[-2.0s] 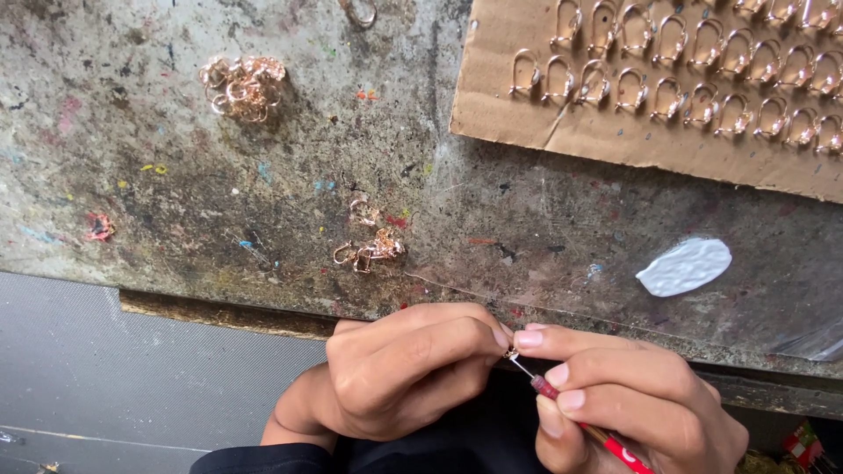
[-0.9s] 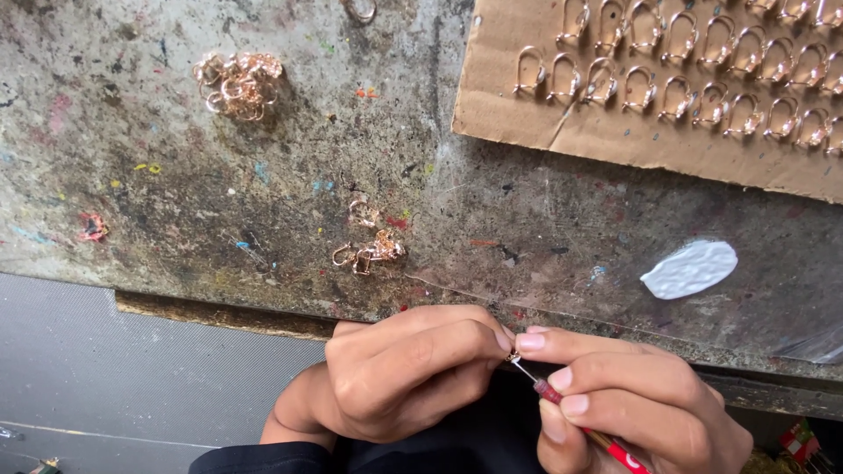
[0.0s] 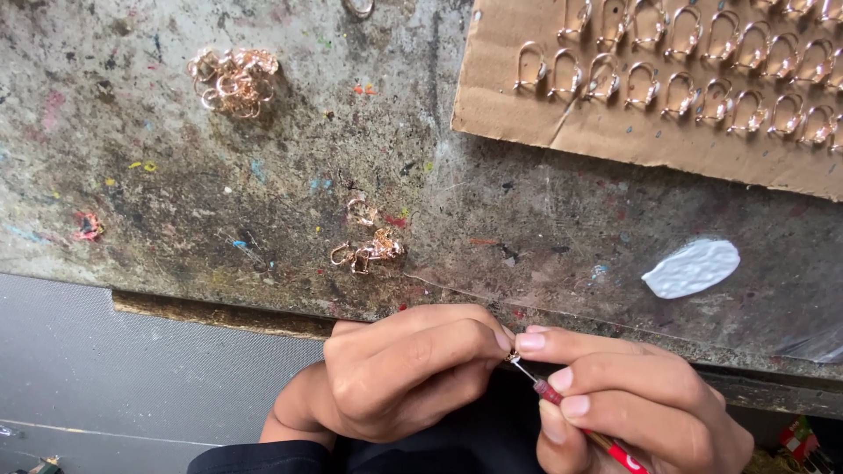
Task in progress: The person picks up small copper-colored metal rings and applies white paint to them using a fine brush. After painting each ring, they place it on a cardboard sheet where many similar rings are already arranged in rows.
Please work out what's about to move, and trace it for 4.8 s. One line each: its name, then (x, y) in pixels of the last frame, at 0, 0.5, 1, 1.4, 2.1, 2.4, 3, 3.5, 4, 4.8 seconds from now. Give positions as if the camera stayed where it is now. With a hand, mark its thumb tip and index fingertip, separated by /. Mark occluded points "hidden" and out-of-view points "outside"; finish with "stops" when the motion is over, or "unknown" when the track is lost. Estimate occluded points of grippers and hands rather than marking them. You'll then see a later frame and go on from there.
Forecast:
red-handled fine brush: (590, 433) (591, 433) (590, 432) (591, 433) (594, 436) (591, 456) outside outside outside outside
small copper ring: (512, 355) (511, 355) (509, 353) (508, 354) (507, 357) (509, 359) (512, 405) (588, 234) outside outside
left hand: (490, 362)/(495, 342) (487, 359)/(487, 342) (480, 355)/(486, 344) (477, 357)/(485, 342) (477, 354)/(486, 344) (480, 359)/(488, 349) (488, 415)/(496, 407) outside outside outside
right hand: (551, 404)/(575, 403) (553, 402)/(580, 405) (550, 404)/(576, 407) (552, 405)/(578, 405) (555, 403)/(581, 407) (547, 420)/(570, 427) outside outside outside (675, 469)/(691, 473)

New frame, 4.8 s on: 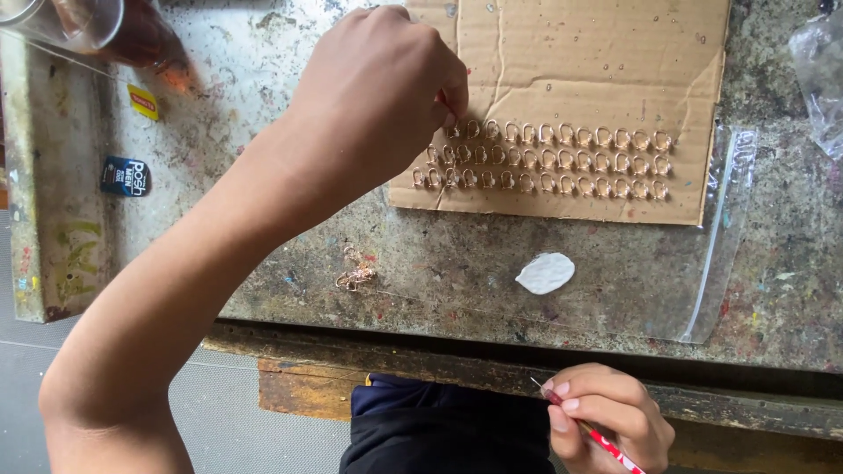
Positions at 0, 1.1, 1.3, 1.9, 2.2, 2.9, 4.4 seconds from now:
red-handled fine brush: (593, 433) (601, 436) (601, 432) (601, 428) (602, 428) (603, 421) (602, 352)
left hand: (441, 96)/(458, 112) (447, 104)/(442, 94) (459, 116)/(458, 106) (453, 116)/(458, 106) (448, 114)/(458, 105) (383, 263)/(388, 238) (457, 357)/(449, 357)
right hand: (557, 402)/(570, 405) (561, 398)/(575, 403) (564, 397)/(575, 403) (564, 396)/(579, 403) (564, 397)/(578, 403) (568, 398)/(594, 399) (573, 317)/(586, 328)

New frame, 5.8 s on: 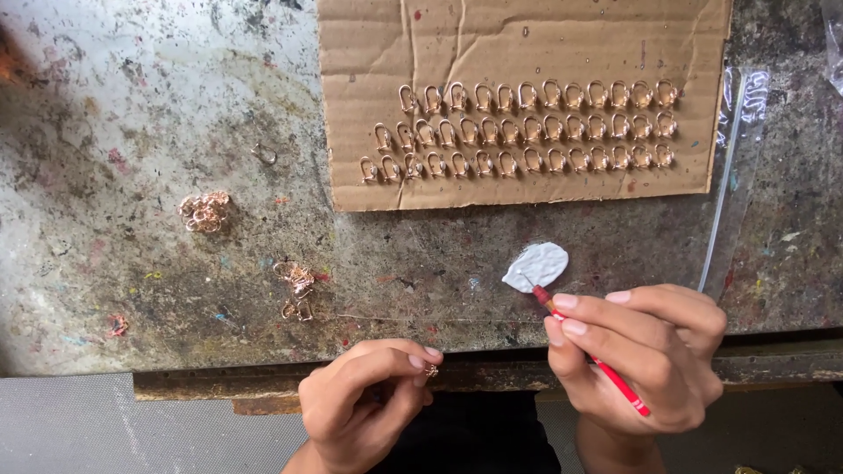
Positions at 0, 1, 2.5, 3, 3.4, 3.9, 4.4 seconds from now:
red-handled fine brush: (593, 353) (605, 366) (485, 406) stops
small copper ring: (431, 370) (427, 360) (413, 352) stops
left hand: (422, 362)/(414, 369) (416, 359)/(407, 358) (400, 352)/(394, 346) stops
right hand: (559, 320)/(570, 330) (571, 345)/(599, 351) (439, 380)/(455, 379) stops

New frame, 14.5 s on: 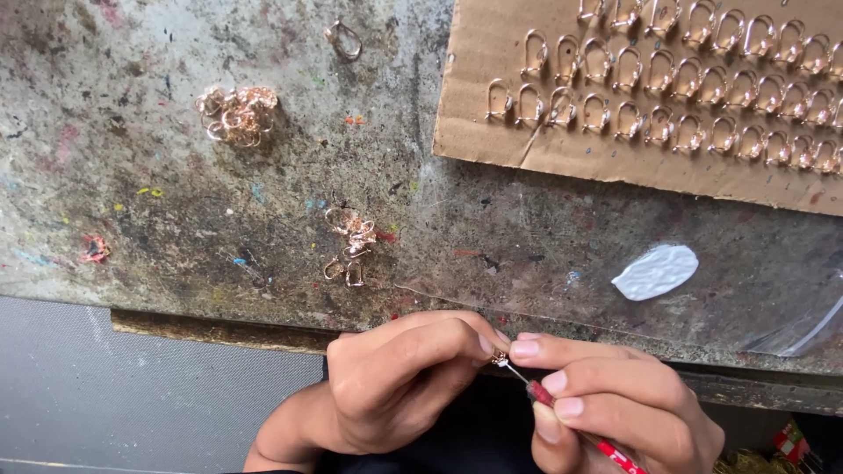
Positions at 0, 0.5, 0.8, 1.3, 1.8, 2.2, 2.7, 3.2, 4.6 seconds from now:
red-handled fine brush: (591, 438) (589, 438) (591, 437) (585, 454) outside outside outside outside outside
small copper ring: (499, 358) (498, 360) (499, 360) (499, 364) (511, 376) outside outside outside (652, 14)
left hand: (474, 361)/(478, 347) (473, 365)/(478, 349) (472, 364)/(478, 350) (475, 366)/(481, 354) (484, 370)/(493, 360) outside/(537, 466) outside outside (370, 279)/(371, 275)
right hand: (544, 405)/(568, 409) (542, 405)/(566, 409) (543, 407)/(566, 411) (542, 428)/(570, 433) (593, 449)/(615, 450) (613, 460)/(620, 453) (633, 453)/(636, 454) (628, 445)/(635, 449) (624, 440)/(639, 443)

